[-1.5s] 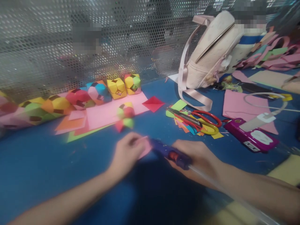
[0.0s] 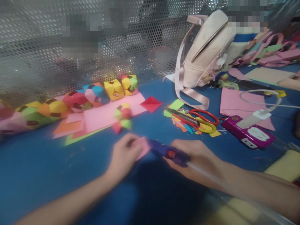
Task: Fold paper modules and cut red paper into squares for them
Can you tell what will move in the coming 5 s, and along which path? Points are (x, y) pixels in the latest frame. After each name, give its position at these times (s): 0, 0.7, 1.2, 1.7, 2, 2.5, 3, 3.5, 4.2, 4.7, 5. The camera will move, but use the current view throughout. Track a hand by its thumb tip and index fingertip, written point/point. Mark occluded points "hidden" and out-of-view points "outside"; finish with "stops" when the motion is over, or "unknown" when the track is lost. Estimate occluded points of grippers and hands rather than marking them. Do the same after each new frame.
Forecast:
dark blue hot glue gun: (169, 153) (172, 127) (172, 131) (170, 129) stops
small pink folded paper module: (143, 148) (142, 146) (143, 151) (144, 159) (146, 158) (146, 158) (145, 159) (148, 159) (151, 160) stops
left hand: (142, 142)/(140, 145) (138, 140)/(137, 143) (140, 144)/(138, 147) (143, 148)/(141, 152) (142, 150)/(142, 151) (142, 150)/(143, 152) (143, 148)/(143, 152) (146, 150)/(144, 154) (146, 152)/(147, 157) (149, 154)/(146, 162) (149, 152)/(147, 158)
right hand: (172, 155)/(178, 161) (169, 133)/(169, 133) (183, 146)/(187, 148) (143, 150)/(145, 151) (147, 150)/(148, 151) (151, 150)/(149, 155) (153, 150)/(148, 156) (150, 150)/(150, 153) (152, 149)/(153, 161) (152, 151)/(153, 161) (152, 149)/(155, 158)

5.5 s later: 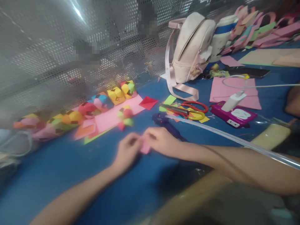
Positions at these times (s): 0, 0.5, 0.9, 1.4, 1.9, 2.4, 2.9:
small pink folded paper module: (145, 145) (144, 145) (137, 146) (138, 143) (142, 145) (143, 146) (134, 132)
left hand: (142, 139)/(142, 143) (145, 147)/(143, 143) (133, 144)/(134, 144) (134, 143)/(132, 141) (142, 142)/(141, 142) (144, 147)/(145, 144) (134, 132)/(134, 132)
right hand: (146, 137)/(146, 143) (148, 141)/(147, 144) (145, 137)/(142, 142) (142, 143)/(144, 147) (146, 141)/(149, 147) (145, 144)/(146, 146) (153, 155)/(156, 156)

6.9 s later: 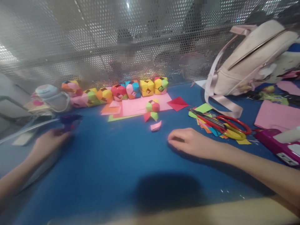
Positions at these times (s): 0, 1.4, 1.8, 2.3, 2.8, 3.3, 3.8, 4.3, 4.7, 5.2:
creased red paper square: (178, 104) (176, 103) (175, 101) (167, 131) (168, 146) (166, 149) (167, 144) (164, 143) (164, 146) (164, 148)
partial green, yellow and red paper ball: (152, 107) (152, 107) (152, 107) (152, 107) (152, 107) (152, 107) (152, 107) (152, 106) (149, 99) (129, 107)
right hand: (171, 142)/(171, 147) (182, 102)/(181, 99) (180, 102)/(182, 105) (172, 127)/(175, 132) (174, 135)/(171, 138) (183, 125)/(182, 124) (179, 127)/(174, 123) (171, 136)/(167, 138) stops

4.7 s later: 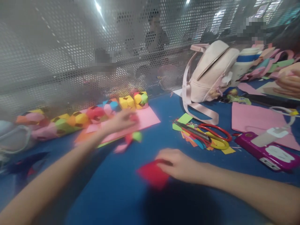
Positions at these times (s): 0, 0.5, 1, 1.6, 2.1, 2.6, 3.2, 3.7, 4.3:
creased red paper square: (154, 173) (154, 175) (155, 159) (134, 160) (134, 164) stops
partial green, yellow and red paper ball: (131, 118) (110, 131) (108, 141) (110, 148) (107, 151) stops
pink paper strip: (117, 128) (117, 128) (117, 128) (117, 128) (117, 128) (105, 122) (75, 126) (66, 118) (60, 113)
left hand: (136, 121)/(136, 116) (114, 134)/(116, 128) (112, 145)/(114, 140) (115, 155)/(119, 144) (92, 139)/(99, 138) (81, 130)/(85, 130) (63, 131)/(54, 124) (48, 131)/(30, 125) (36, 130)/(13, 124)
right hand: (158, 163)/(155, 167) (159, 163)/(154, 167) (160, 154)/(157, 154) (136, 151)/(134, 150) (129, 129)/(132, 129) (120, 118)/(122, 121) (94, 129)/(102, 129) (132, 131)/(135, 130) (125, 126)/(129, 128)

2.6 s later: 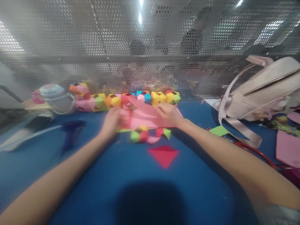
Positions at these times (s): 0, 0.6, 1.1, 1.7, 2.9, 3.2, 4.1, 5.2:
partial green, yellow and red paper ball: (140, 135) (140, 135) (140, 135) (140, 135) (140, 135) (140, 135) (143, 132) (139, 116)
red and green folded paper piece: (163, 133) (163, 133) (163, 133) (163, 133) (163, 133) (163, 133) (161, 131) (161, 113)
pink paper strip: (142, 109) (122, 104) (115, 95) (116, 89) (132, 112) (135, 116) (135, 114) (135, 114)
pink paper strip: hidden (154, 119) (154, 119) (152, 118) (165, 114) (167, 118) (170, 118) (170, 118)
left hand: (122, 110)/(122, 111) (110, 106)/(106, 98) (99, 102)/(89, 92) (95, 99)/(82, 89) unknown
right hand: (156, 109)/(155, 112) (137, 112)/(139, 114) (159, 124)/(160, 124) (156, 118)/(157, 121) (176, 110)/(177, 109) (185, 116)/(186, 111) (162, 135)/(153, 131) (168, 134)/(165, 138)

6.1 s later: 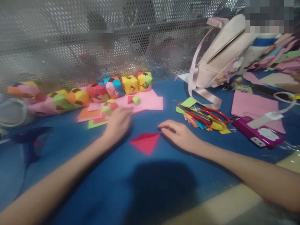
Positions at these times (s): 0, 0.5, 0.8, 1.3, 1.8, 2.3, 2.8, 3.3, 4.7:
small pink folded paper module: (128, 114) (128, 108) stops
left hand: (130, 115)/(134, 114) (131, 122)/(132, 129) (131, 122)/(130, 130) (136, 121)/(134, 121) (136, 120)/(137, 124) (133, 121)/(132, 129) (137, 125)/(136, 131) (164, 165)/(157, 170) (171, 169)/(162, 183)
right hand: (162, 130)/(158, 130) (164, 123)/(163, 130) (162, 126)/(163, 134) (282, 64)/outside (172, 126)/(164, 119) (168, 127)/(161, 125) (167, 129)/(161, 128) (164, 173)/(158, 166) (164, 174)/(166, 173)

